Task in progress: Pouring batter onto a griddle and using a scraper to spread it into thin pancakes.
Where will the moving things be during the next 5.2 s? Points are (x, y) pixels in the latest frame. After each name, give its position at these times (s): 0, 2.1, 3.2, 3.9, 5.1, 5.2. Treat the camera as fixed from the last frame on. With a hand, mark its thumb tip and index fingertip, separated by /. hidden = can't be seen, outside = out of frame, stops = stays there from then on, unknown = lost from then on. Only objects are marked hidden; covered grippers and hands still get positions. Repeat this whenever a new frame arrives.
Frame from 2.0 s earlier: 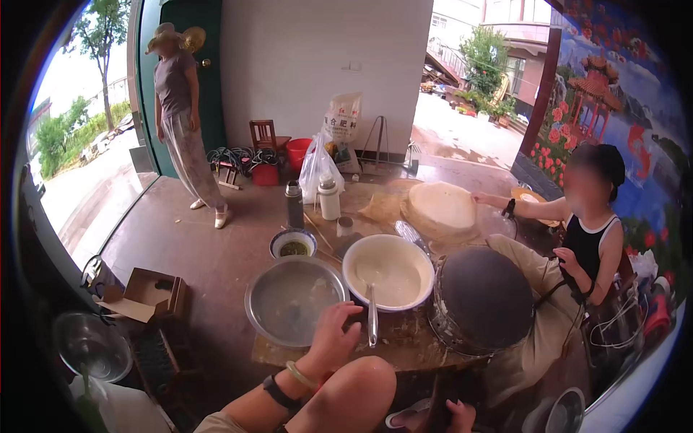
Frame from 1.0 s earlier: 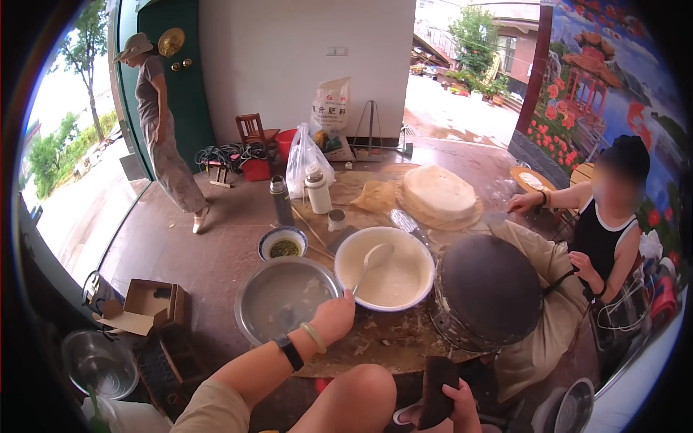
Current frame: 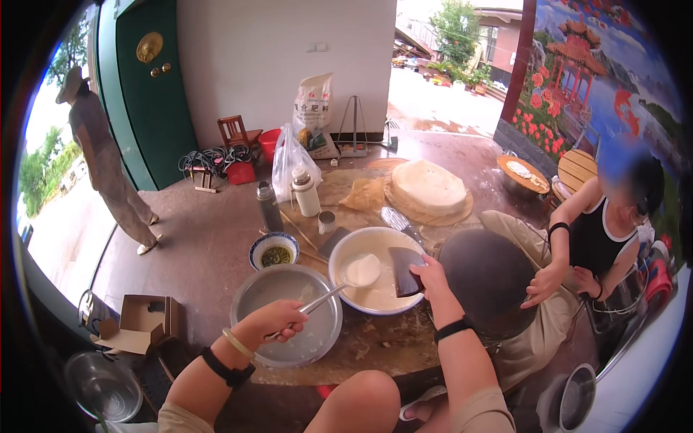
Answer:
long-handled metal ladle: (334, 291) (348, 260) (340, 258) (341, 263) (345, 279) (342, 279)
dark half-moon scraper: (406, 271) (393, 282) (400, 280) (415, 295) (412, 256) (411, 254)
left hand: (305, 316)/(302, 319) (327, 274)/(322, 279) (338, 264)/(332, 271) (331, 271)/(327, 277) (328, 303)/(333, 301) (325, 305)/(332, 301)
right hand: (408, 263)/(416, 253) (406, 285)/(408, 281) (407, 285)/(415, 277) (413, 289)/(420, 281) (415, 247)/(414, 246) (412, 245)/(412, 245)

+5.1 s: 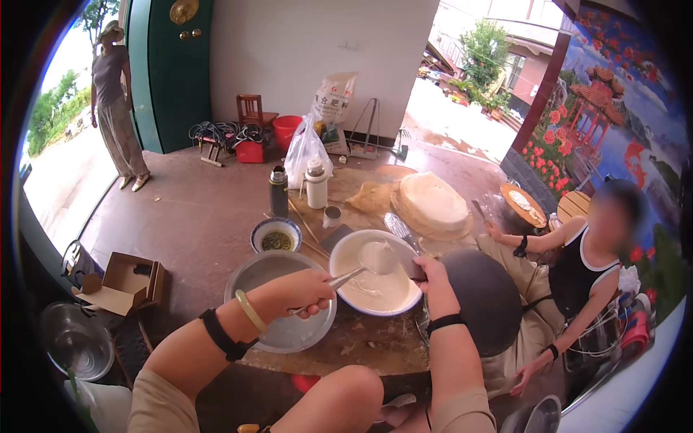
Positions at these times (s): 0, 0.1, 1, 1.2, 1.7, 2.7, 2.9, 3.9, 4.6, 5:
long-handled metal ladle: (352, 274) (350, 273) (348, 273) (340, 266) (357, 257) (400, 244) (381, 247) (527, 229) (513, 309) (510, 308)
dark half-moon scraper: (412, 263) (410, 261) (435, 268) (445, 298) (406, 294) (512, 360) (516, 370) (523, 373) (495, 352) (492, 346)
left hand: (333, 294)/(336, 293) (330, 296)/(335, 293) (317, 291)/(319, 293) (318, 280)/(315, 281) (334, 267)/(330, 266) (357, 248)/(361, 247) (341, 255)/(348, 251) (507, 219)/(505, 220) (494, 320)/(495, 314) (491, 320)/(493, 312)
right hand: (416, 256)/(415, 254) (413, 253)/(413, 253) (442, 262)/(446, 262) (453, 288)/(451, 287) (415, 291)/(410, 289) (521, 359)/(518, 354) (526, 367)/(521, 361) (533, 372)/(530, 366) (502, 354)/(504, 357) (500, 347)/(500, 353)

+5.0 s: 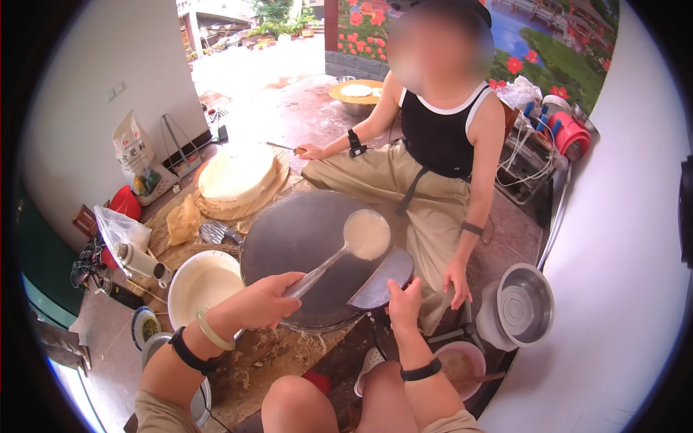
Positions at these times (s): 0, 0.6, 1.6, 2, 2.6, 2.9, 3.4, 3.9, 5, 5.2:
long-handled metal ladle: (327, 263) (329, 259) (322, 238) (321, 230) (310, 224) (310, 220) (308, 215) (295, 214) (273, 212) (267, 217)
dark half-moon scraper: (382, 281) (377, 280) (372, 260) (370, 251) (356, 240) (350, 236) (347, 231) (355, 228) (331, 218) (347, 217)
left hand: (298, 304)/(311, 280) (300, 299)/(309, 275) (296, 274)/(305, 253) (297, 266)/(306, 246) (293, 260)/(299, 241) (294, 257)/(298, 235) (294, 252)/(296, 236) (283, 250)/(285, 234) (264, 254)/(261, 241) (259, 255)/(256, 244)
right hand: (390, 278)/(401, 279) (384, 278)/(397, 276) (377, 257)/(390, 259) (374, 248)/(388, 253) (363, 236)/(377, 237) (355, 230)/(372, 228) (353, 225)/(369, 219) (363, 222)/(381, 214) (340, 209)/(353, 198) (353, 208)/(370, 197)

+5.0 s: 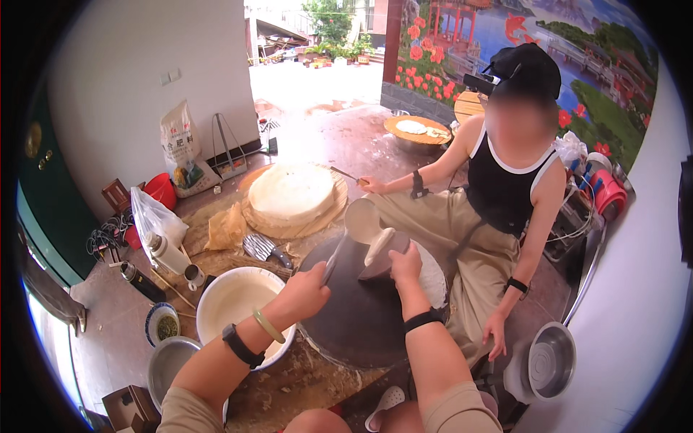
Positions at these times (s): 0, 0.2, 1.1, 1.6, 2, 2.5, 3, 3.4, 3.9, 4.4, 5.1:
long-handled metal ladle: (340, 246) (333, 249) (315, 253) (301, 262) (280, 275) (270, 312) (265, 343) (263, 349) (239, 322) (182, 319) (224, 352)
dark half-moon scraper: (384, 257) (401, 258) (407, 250) (399, 248) (396, 245) (382, 245) (371, 250) (367, 249) (353, 258) (343, 273) (334, 271)
left hand: (324, 286)/(321, 272) (318, 287)/(315, 275) (299, 296)/(296, 277) (284, 304)/(281, 288) (258, 315)/(264, 306) (234, 350)/(249, 331) (224, 384)/(242, 364) (218, 394)/(237, 370) (182, 380)/(203, 357) (160, 373)/(170, 353) (221, 393)/(224, 376)
right hand: (395, 249)/(408, 240) (409, 250)/(426, 242) (411, 242)/(422, 228) (402, 239)/(411, 227) (396, 236)/(404, 224) (382, 235)/(386, 222) (372, 240)/(374, 226) (370, 238)/(370, 224) (350, 245)/(349, 232) (351, 260)/(345, 246) (351, 273)/(346, 262)

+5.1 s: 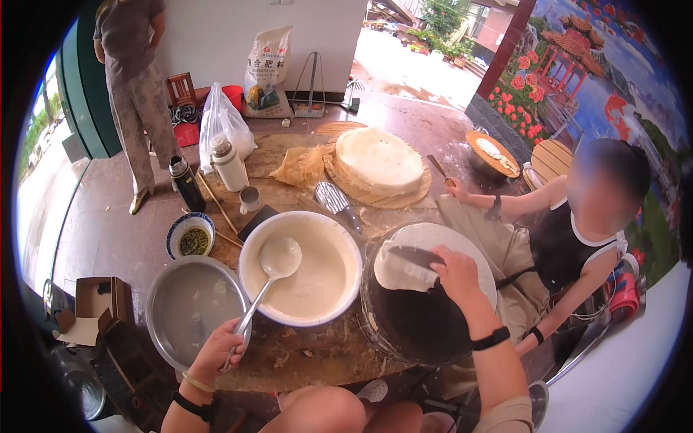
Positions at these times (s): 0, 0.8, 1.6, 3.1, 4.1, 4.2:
dark half-moon scraper: (417, 258) (418, 297) (401, 295) (434, 314) (442, 319) (438, 321)
left hand: (241, 338)/(249, 319) (242, 344)/(234, 329) outside/(352, 423) outside outside outside
right hand: (431, 266)/(432, 254) (441, 296)/(437, 288) (429, 289)/(423, 287) (446, 311)/(440, 308) (458, 321)/(459, 321) (451, 323)/(451, 323)

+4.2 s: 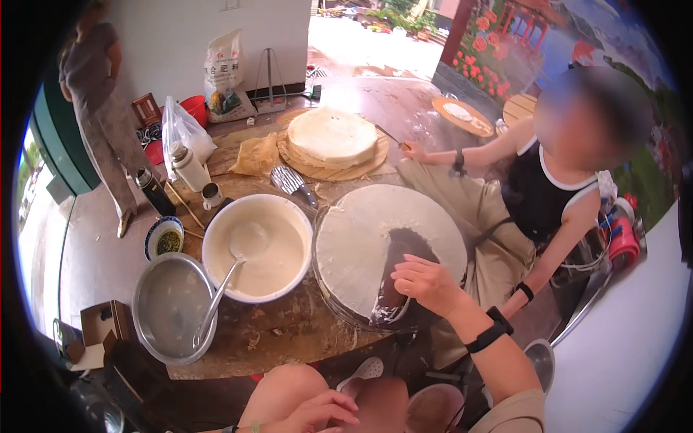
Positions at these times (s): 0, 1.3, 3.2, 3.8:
dark half-moon scraper: (394, 284) (432, 271) (459, 283) (439, 264)
left hand: (341, 425)/(350, 419) (349, 413)/(357, 407) (334, 429)/(344, 424) outside/(315, 429)
right hand: (410, 284)/(409, 284) (441, 278)/(444, 277) (462, 276)/(471, 267) (437, 231)/(447, 225)

